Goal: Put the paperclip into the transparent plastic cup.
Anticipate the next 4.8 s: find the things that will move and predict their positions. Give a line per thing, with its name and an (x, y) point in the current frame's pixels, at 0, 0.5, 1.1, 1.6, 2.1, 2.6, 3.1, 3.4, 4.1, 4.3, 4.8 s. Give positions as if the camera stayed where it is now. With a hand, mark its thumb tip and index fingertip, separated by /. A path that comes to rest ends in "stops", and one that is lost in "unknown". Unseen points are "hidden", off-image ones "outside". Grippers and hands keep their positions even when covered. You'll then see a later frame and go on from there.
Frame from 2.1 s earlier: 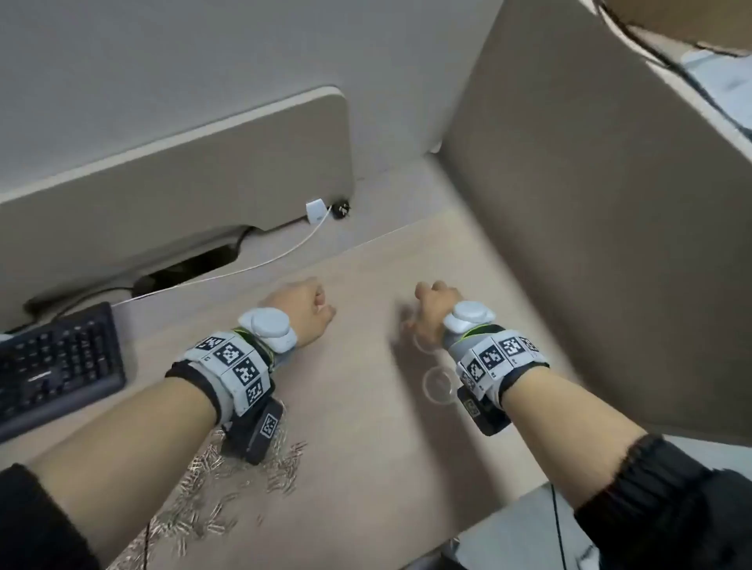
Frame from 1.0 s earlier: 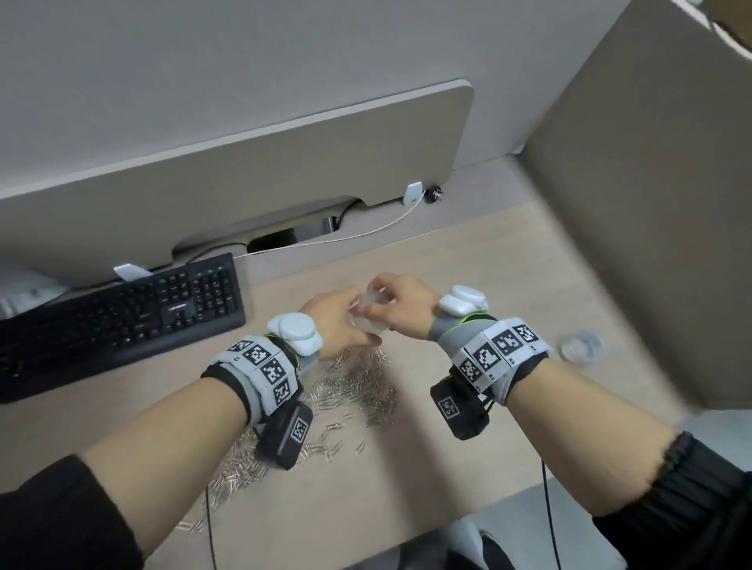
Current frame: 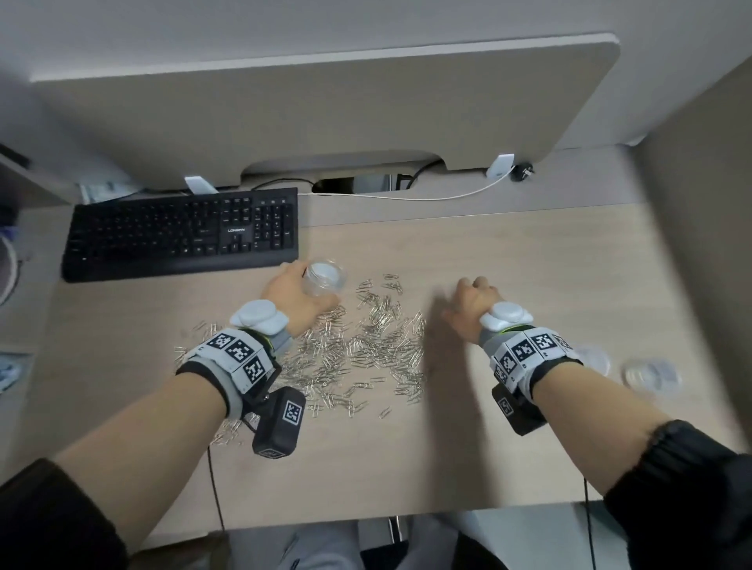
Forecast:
transparent plastic cup: (323, 279) (273, 301) (265, 327) (304, 330) (302, 323) (302, 311) (262, 304) (260, 310) (266, 335) (279, 335) (283, 330)
round translucent plastic lid: (460, 303) (467, 317) stops
bunch of silver paperclips: (358, 347) (303, 353) (316, 340) (291, 314) (287, 316) (280, 357) (280, 357) (286, 349) (303, 345) (285, 332) (270, 327)
left hand: (341, 297)/(317, 268) (284, 323)/(269, 290) (269, 352)/(258, 313) (307, 356)/(303, 312) (313, 347)/(303, 309) (311, 334)/(298, 294) (275, 321)/(258, 289) (272, 328)/(255, 296) (273, 358)/(264, 319) (281, 360)/(274, 319) (292, 355)/(281, 313)
right hand: (445, 311)/(462, 299) (334, 345)/(374, 314) (346, 334)/(341, 333) (312, 304)/(303, 302) (298, 307)/(291, 306) (320, 294)/(309, 292) (374, 289)/(395, 276) (310, 316)/(330, 286) (331, 338)/(319, 333) (308, 330)/(300, 322) (288, 319)/(272, 317)

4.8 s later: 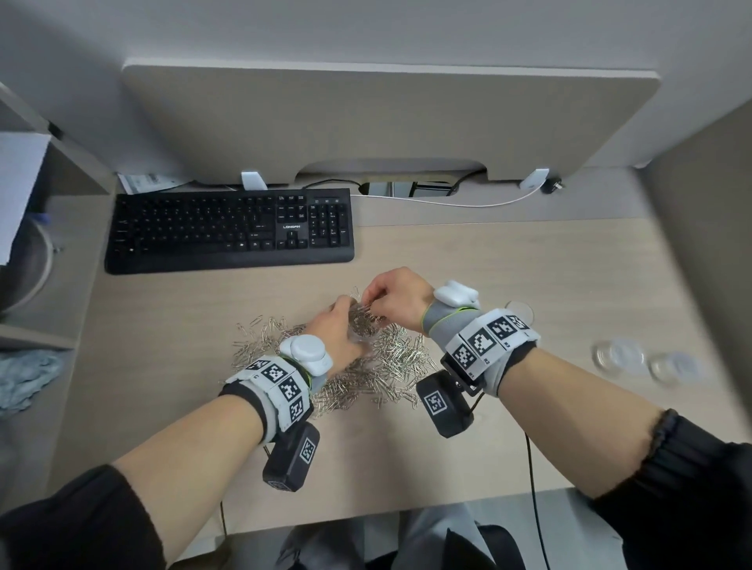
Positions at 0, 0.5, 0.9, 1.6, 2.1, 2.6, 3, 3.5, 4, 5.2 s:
transparent plastic cup: (361, 322) (371, 318) (373, 318) (352, 319) (323, 326) (327, 331) (338, 336) (355, 325) (366, 317) (367, 318)
bunch of silver paperclips: (368, 315) (385, 365) (385, 365) (385, 365) (365, 360) (371, 361) (387, 332) (360, 315) (383, 368) (383, 368)
left hand: (372, 346)/(355, 306) (387, 337)/(369, 304) (382, 342)/(370, 303) (362, 341)/(346, 304) (331, 346)/(316, 310) (334, 354)/(318, 317) (341, 356)/(330, 319) (367, 348)/(351, 312) (378, 340)/(357, 310) (381, 339)/(360, 305)
right hand: (377, 309)/(362, 307) (393, 300)/(377, 299) (412, 309)/(394, 303) (414, 302)/(408, 299) (380, 320)/(383, 304) (403, 347)/(389, 329) (391, 331)/(385, 325) (371, 317)/(361, 314) (381, 299)/(357, 302) (439, 303)/(440, 293)

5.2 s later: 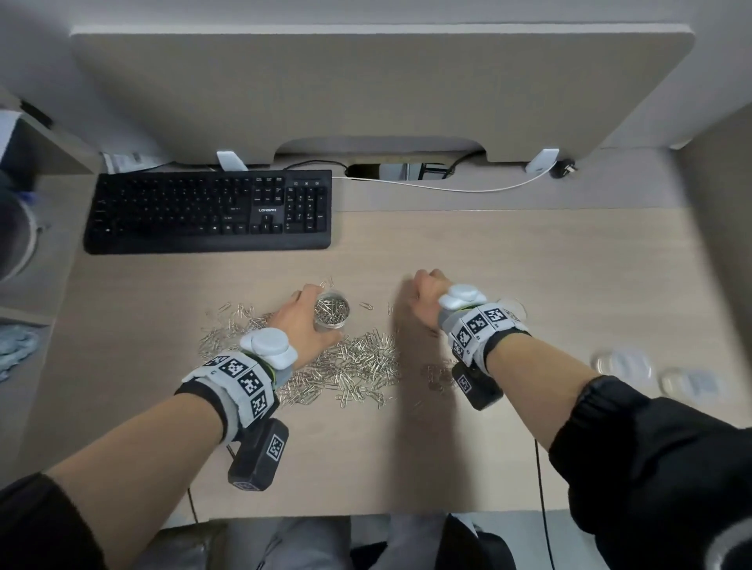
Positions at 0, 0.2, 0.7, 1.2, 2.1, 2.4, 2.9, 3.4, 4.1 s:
transparent plastic cup: (331, 310) (334, 308) (342, 326) (301, 351) (326, 355) (345, 356) (338, 341) (331, 331) (332, 325)
bunch of silver paperclips: (347, 364) (347, 364) (347, 364) (361, 355) (376, 352) (359, 335) (340, 334) (331, 325) (333, 371)
left hand: (344, 334)/(326, 297) (348, 333)/(328, 296) (351, 352)/(341, 307) (309, 380)/(298, 331) (326, 378)/(320, 334) (349, 382)/(341, 333) (352, 363)/(337, 330) (345, 359)/(333, 313) (343, 355)/(334, 304)
right hand: (416, 298)/(420, 287) (409, 319)/(409, 310) (446, 349)/(455, 345) (358, 380)/(396, 347) (366, 348)/(365, 342) (356, 336)/(353, 326) (343, 330)/(329, 325) (345, 314)/(324, 318) (346, 310)/(358, 300)

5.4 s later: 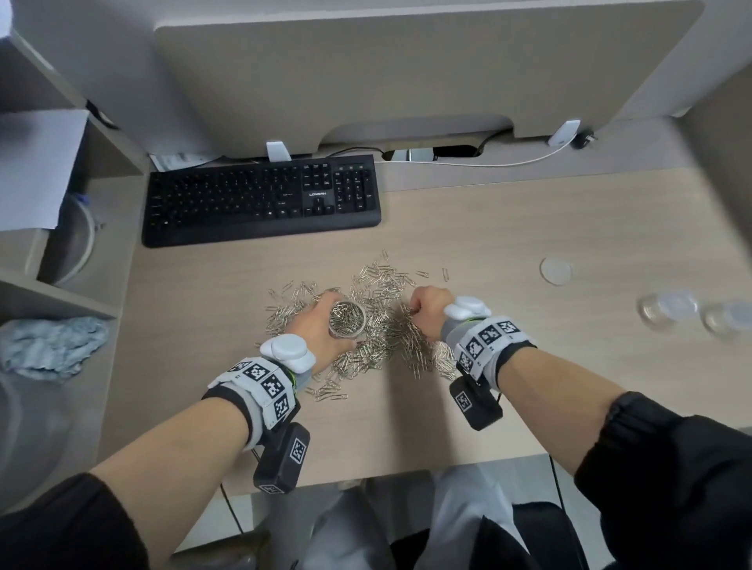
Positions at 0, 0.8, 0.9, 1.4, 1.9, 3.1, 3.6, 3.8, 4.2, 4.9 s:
transparent plastic cup: (347, 319) (384, 302) (387, 301) (391, 304) (373, 324) (387, 321) (386, 317) (388, 318) (382, 314) (359, 328)
bunch of silver paperclips: (397, 323) (389, 293) (389, 293) (406, 337) (404, 341) (396, 302) (389, 310) (389, 312) (386, 337) (386, 337)
left hand: (357, 345)/(347, 301) (400, 325)/(386, 293) (403, 324)/(389, 292) (402, 329)/(392, 287) (380, 347)/(374, 306) (402, 343)/(388, 305) (403, 342)/(387, 307) (401, 342)/(388, 301) (395, 339)/(383, 295) (368, 352)/(361, 312)
right hand: (422, 319)/(417, 312) (402, 290)/(389, 286) (400, 287)/(387, 286) (440, 280)/(428, 279) (427, 352)/(462, 327) (404, 306)/(398, 300) (401, 304)/(392, 303) (403, 304)/(389, 305) (454, 307)/(443, 308) (448, 340)/(445, 347)

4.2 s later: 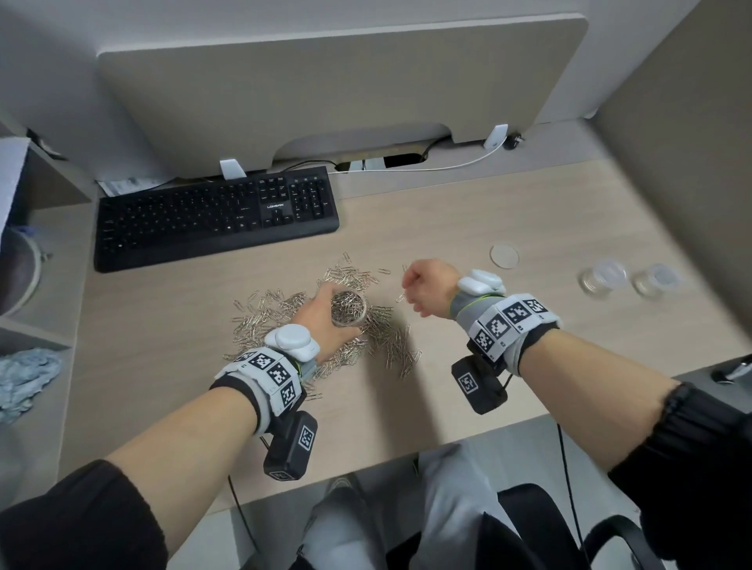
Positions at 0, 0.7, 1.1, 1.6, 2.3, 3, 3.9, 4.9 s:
transparent plastic cup: (348, 308) (327, 324) (344, 322) (341, 327) (315, 326) (313, 323) (353, 294) (346, 289)
bunch of silver paperclips: (358, 329) (358, 329) (358, 329) (383, 338) (355, 318) (362, 313) (355, 288) (348, 291)
left hand: (363, 330)/(347, 290) (339, 347)/(327, 309) (353, 342)/(338, 304) (350, 348)/(339, 309) (329, 345)/(308, 311) (324, 343)/(304, 308) (372, 313)/(349, 284) (363, 308)/(341, 279)
right hand: (415, 293)/(405, 294) (414, 327)/(413, 334) (486, 331)/(488, 335) (398, 343)/(412, 337) (364, 326)/(380, 300) (367, 310)/(360, 305) (356, 274)/(346, 272) (344, 272)/(333, 270)

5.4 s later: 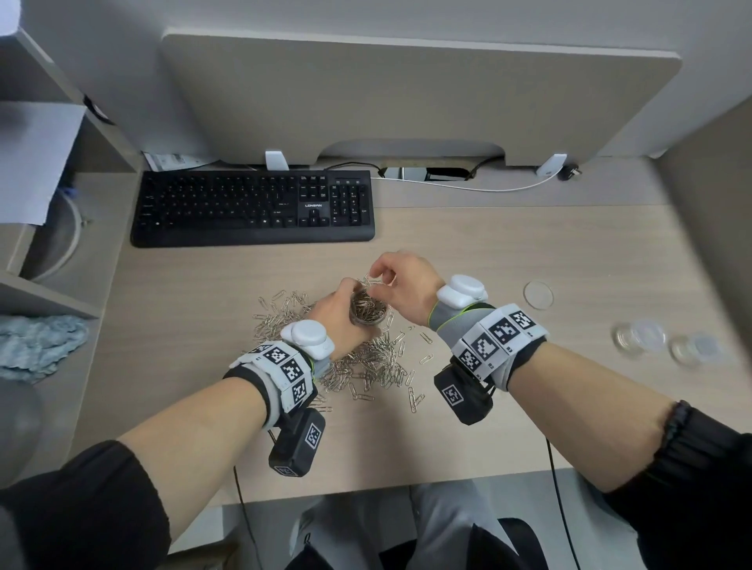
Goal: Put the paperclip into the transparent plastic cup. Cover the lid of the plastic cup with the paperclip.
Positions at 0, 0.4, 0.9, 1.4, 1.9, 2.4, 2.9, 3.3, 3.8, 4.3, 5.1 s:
transparent plastic cup: (368, 307) (366, 305) (371, 294) (395, 289) (453, 275) (485, 270) (473, 275) (475, 273) (453, 270) (428, 264) (418, 249)
round translucent plastic lid: (538, 295) (538, 295) (538, 295) (538, 295) (538, 295) (538, 295) (533, 290) (517, 290) (485, 249) (433, 258) (426, 245)
left hand: (382, 331)/(363, 293) (383, 326)/(364, 291) (392, 322)/(371, 280) (408, 314)/(397, 278) (466, 298)/(451, 265) (493, 291)/(481, 258) (482, 295)/(466, 262) (484, 293)/(468, 260) (464, 289)/(447, 258) (443, 288)/(428, 254) (433, 274)/(419, 247)
right hand: (370, 287)/(372, 276) (358, 291)/(373, 283) (373, 278)/(382, 285) (392, 276)/(402, 280) (446, 272)/(455, 271) (526, 275)/(542, 270) (535, 292)/(550, 285) (529, 286)/(531, 293) (486, 251)/(475, 255) (439, 258)/(445, 251) (435, 262)/(414, 221)

